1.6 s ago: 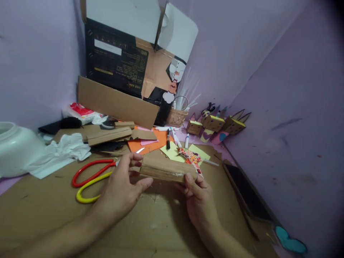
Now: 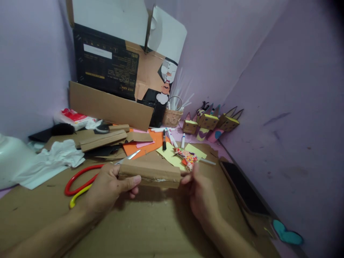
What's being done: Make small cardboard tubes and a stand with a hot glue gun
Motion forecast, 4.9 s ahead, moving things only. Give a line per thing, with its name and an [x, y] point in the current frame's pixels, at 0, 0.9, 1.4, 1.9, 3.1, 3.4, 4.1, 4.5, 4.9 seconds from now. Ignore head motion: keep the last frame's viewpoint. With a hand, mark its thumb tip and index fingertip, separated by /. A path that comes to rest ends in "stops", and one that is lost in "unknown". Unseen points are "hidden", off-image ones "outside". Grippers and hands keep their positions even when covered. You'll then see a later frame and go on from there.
brown cardboard tube: [150, 174] [167, 198] [186, 195] [182, 204] [184, 201] [187, 199] [189, 204] [186, 202] [183, 196]
left hand: [145, 181]/[137, 187] [147, 204]/[163, 201] [174, 200]/[179, 212] unknown
right hand: [195, 163]/[183, 180] [160, 225]/[166, 178] [185, 205]/[183, 200] [186, 219]/[181, 227] [194, 220]/[185, 217] [198, 209]/[190, 217] [194, 220]/[189, 224] [187, 214]/[181, 214] [186, 209]/[176, 210]

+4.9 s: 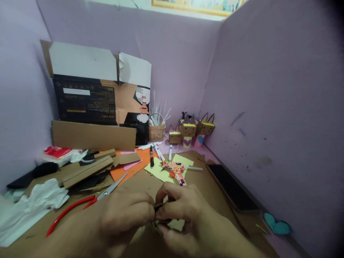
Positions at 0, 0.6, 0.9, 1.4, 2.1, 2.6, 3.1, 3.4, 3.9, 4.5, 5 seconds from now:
brown cardboard tube: [158, 214] [158, 215] [158, 212] [156, 210] [159, 227] outside outside [141, 250] [140, 243] [139, 247] [139, 250]
left hand: [143, 223]/[153, 231] [145, 229]/[152, 236] [147, 224]/[151, 232] [146, 211]/[150, 222] [154, 195]/[150, 198] outside outside [143, 241]/[129, 257] [143, 238]/outside [142, 237]/outside [141, 240]/outside
right hand: [162, 226]/[152, 229] [165, 226]/[158, 229] [165, 223]/[158, 230] [164, 218]/[157, 220] [156, 192]/[159, 197] outside outside [141, 238]/[153, 247] [141, 232]/[156, 241] [142, 237]/[156, 245] [141, 241]/[156, 248]

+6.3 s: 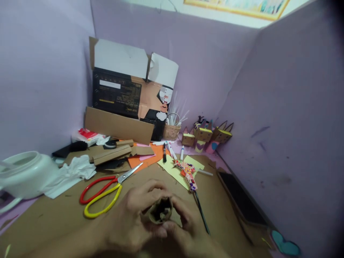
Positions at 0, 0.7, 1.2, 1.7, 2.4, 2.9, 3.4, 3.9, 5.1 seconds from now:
brown cardboard tube: [161, 213] [158, 207] [158, 211] [164, 214] [151, 178] [158, 179] [161, 182] [172, 179] [155, 170]
left hand: [165, 229]/[175, 201] [163, 186]/[157, 190] [160, 176]/[150, 190] [167, 188]/[160, 196] [145, 168]/[141, 170] [139, 170]/[147, 171] [144, 179]/[150, 178] [154, 196]/[154, 169] [148, 185]/[152, 181]
right hand: [164, 224]/[159, 198] [152, 218]/[154, 221] [152, 222]/[151, 227] [157, 201]/[158, 206] [160, 215]/[168, 181] [176, 189]/[178, 172] [179, 183]/[181, 171] [186, 179]/[185, 174] [188, 173]/[188, 171]

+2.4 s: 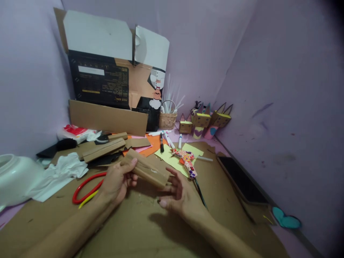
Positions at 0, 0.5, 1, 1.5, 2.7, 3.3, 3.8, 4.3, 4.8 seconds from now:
brown cardboard tube: [147, 171] [154, 170] [158, 173] [170, 169] [150, 162] [140, 154] [142, 154] [147, 161] [148, 162]
colorful patterned hot glue gun: [185, 158] [185, 158] [185, 158] [185, 158] [185, 158] [182, 158] [184, 162] [172, 177] [170, 182]
left hand: [139, 161]/[134, 163] [133, 164]/[142, 164] [139, 173]/[145, 170] [149, 189]/[148, 161] [143, 178]/[148, 173] [137, 169]/[140, 173] [137, 169]/[137, 179] [141, 173]/[144, 179] [133, 179]/[138, 186]
right hand: [158, 207]/[165, 171] [174, 178]/[176, 161] [177, 172]/[179, 160] [184, 167]/[183, 162] [186, 161]/[186, 159] [182, 162]/[187, 168] [179, 178]/[179, 168] [172, 193]/[167, 179] [168, 196]/[163, 180]

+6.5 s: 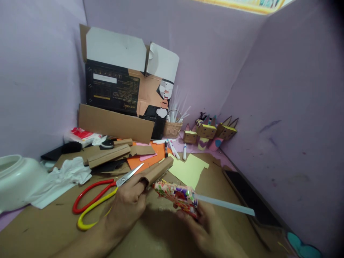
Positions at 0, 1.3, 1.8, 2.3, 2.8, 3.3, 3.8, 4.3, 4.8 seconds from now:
brown cardboard tube: [157, 172] [156, 171] [156, 171] [157, 173] [158, 173] [159, 173] [163, 175] [170, 184] [156, 182]
colorful patterned hot glue gun: [179, 196] [184, 187] [187, 181] [184, 187] [180, 194] [197, 161] [187, 167] stops
left hand: [140, 188]/[145, 201] [140, 187]/[140, 200] [141, 186]/[140, 200] [140, 190]/[146, 197] [142, 190]/[147, 199] [150, 184]/[146, 196] [151, 185]/[152, 195] [159, 193]/[158, 201] [152, 185]/[138, 161]
right hand: [177, 210]/[169, 197] [183, 198]/[181, 197] [186, 194]/[183, 191] [183, 201]/[182, 202] [180, 209]/[173, 200] [192, 166]/[193, 173] [193, 166]/[193, 163] [183, 187]/[189, 167] [174, 201]/[176, 188]

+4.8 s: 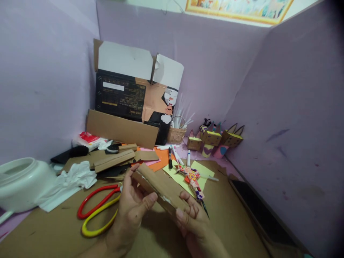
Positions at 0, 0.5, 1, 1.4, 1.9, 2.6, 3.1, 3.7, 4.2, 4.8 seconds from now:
brown cardboard tube: [161, 191] [147, 175] [165, 208] [164, 210] [160, 223] [170, 204] [174, 209] [167, 189] [173, 196] [170, 200]
left hand: [157, 193]/[143, 168] [153, 187]/[154, 170] [164, 220]/[167, 199] [165, 222]/[168, 204] [161, 231]/[167, 219] [159, 194]/[153, 182] [162, 209]/[165, 208] [160, 198]/[159, 193] [166, 207]/[167, 195] [164, 202]/[161, 198]
right hand: [179, 211]/[181, 197] [191, 195]/[189, 184] [182, 208]/[177, 198] [181, 214]/[175, 208] [195, 192]/[191, 191] [174, 226]/[167, 201] [183, 225]/[173, 203] [189, 196]/[194, 184] [183, 204]/[181, 199] [178, 207]/[178, 207]

